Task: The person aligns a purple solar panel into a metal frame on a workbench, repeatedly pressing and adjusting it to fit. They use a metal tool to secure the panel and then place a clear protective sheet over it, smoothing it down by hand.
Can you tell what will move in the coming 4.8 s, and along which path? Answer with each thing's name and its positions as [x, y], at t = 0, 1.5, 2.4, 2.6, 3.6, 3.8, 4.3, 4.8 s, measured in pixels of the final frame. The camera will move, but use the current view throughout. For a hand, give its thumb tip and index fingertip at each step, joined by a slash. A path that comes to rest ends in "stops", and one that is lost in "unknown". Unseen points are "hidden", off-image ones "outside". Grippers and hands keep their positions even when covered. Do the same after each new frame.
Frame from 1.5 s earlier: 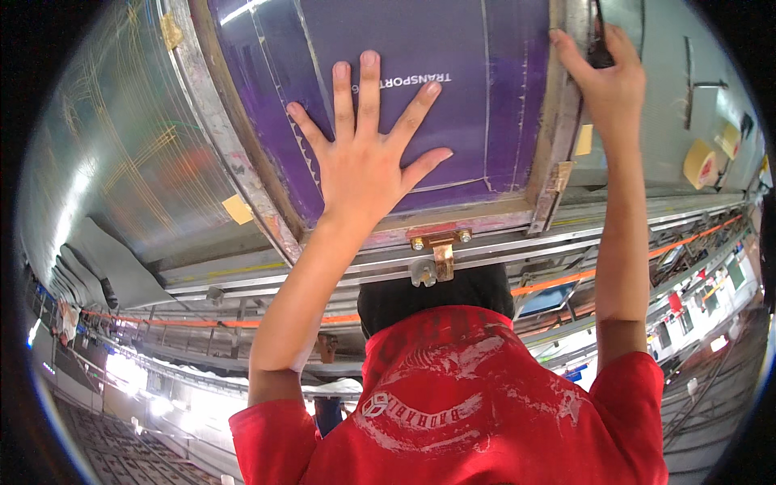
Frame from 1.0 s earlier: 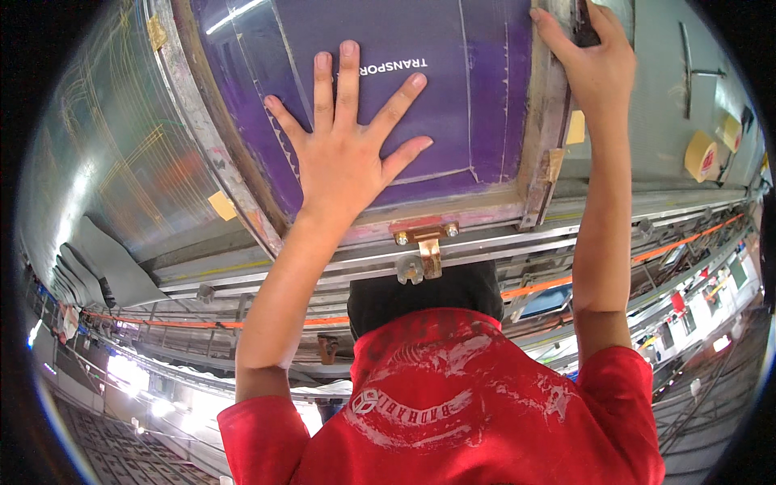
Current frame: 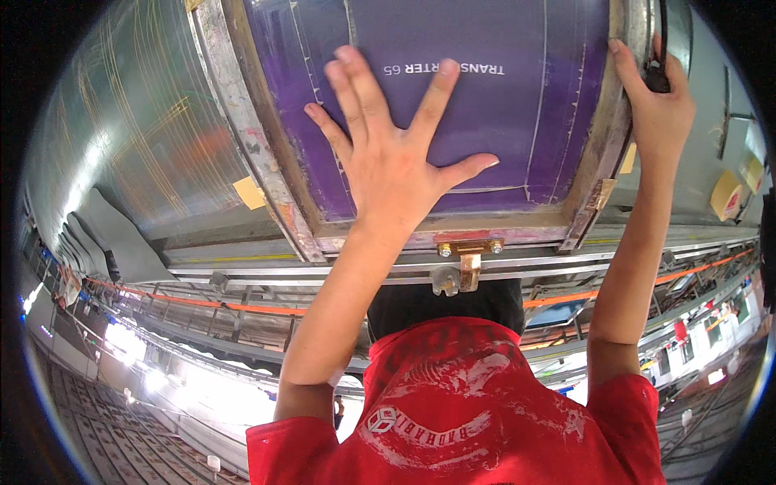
metal frame with purple screen: [430, 73] [435, 72] [439, 103] [446, 86] [445, 62] [435, 47] [436, 46] outside
red-handled screwdriver: [656, 75] [658, 79] hidden hidden hidden hidden hidden [710, 83]
left hand: [489, 163]/[453, 65] [484, 158]/[469, 77] [478, 137]/[454, 55] [474, 133]/[462, 58] [476, 127]/[455, 51] unknown
right hand: [615, 45]/[641, 41] [617, 48]/[643, 64] [598, 38]/[635, 26] [596, 35]/[628, 26] [587, 19]/[616, 14] [588, 24]/[620, 19] [587, 27]/[622, 34] [668, 41]/[679, 40]

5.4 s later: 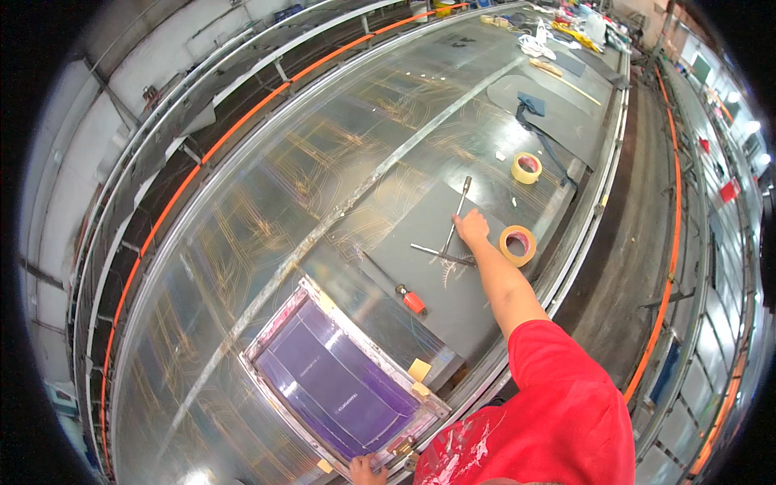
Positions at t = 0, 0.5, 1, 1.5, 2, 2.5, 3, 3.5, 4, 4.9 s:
metal frame with purple screen: [336, 381] [330, 382] [278, 405] [280, 408] [262, 413] [277, 415] [335, 391] [337, 379] [341, 384] [352, 393]
metal T-handle socket wrench: [457, 216] [490, 208] outside outside outside outside [405, 354] [380, 344] [366, 342] [363, 356]
left hand: [381, 465]/[373, 454] [366, 459]/[350, 441] [273, 439]/[251, 443] [275, 427]/[251, 432] [267, 430]/[242, 439] [275, 433]/[249, 436] [373, 451]/[357, 446] [368, 450]/[348, 437] [325, 431]/[307, 431] [394, 412]/[365, 391]
right hand: [453, 217]/[470, 217] [479, 211]/[476, 209] [475, 448]/[444, 423] [397, 468]/[382, 475] [458, 411]/[435, 416] [432, 445]/[424, 456] [392, 322]/[407, 321] [373, 341]/[383, 325] [380, 340]/[392, 332] [377, 345]/[390, 340]

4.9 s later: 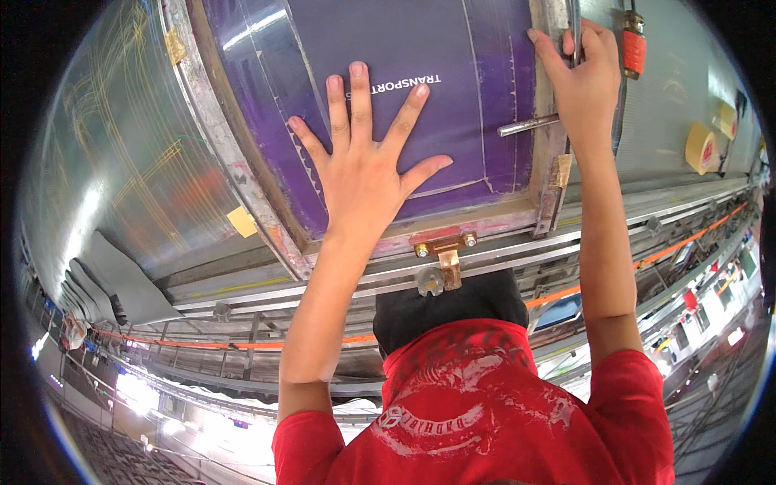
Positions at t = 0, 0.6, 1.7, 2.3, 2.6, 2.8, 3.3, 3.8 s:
metal frame with purple screen: [382, 79] [383, 83] [387, 82] [380, 84] [381, 85] [385, 89] [366, 60] [391, 34]
metal T-handle socket wrench: [576, 42] [576, 35] [570, 66] [571, 65] [572, 65] [574, 64] [545, 60] [578, 168]
left hand: [445, 165]/[421, 90] [451, 167]/[408, 81] [436, 166]/[409, 93] unknown
right hand: [531, 34]/[567, 52] [535, 40]/[571, 61] [532, 56]/[563, 79] [534, 61]/[560, 78] [534, 61]/[562, 80] [537, 62]/[564, 82] [521, 68]/[545, 74] [567, 221]/[554, 227]

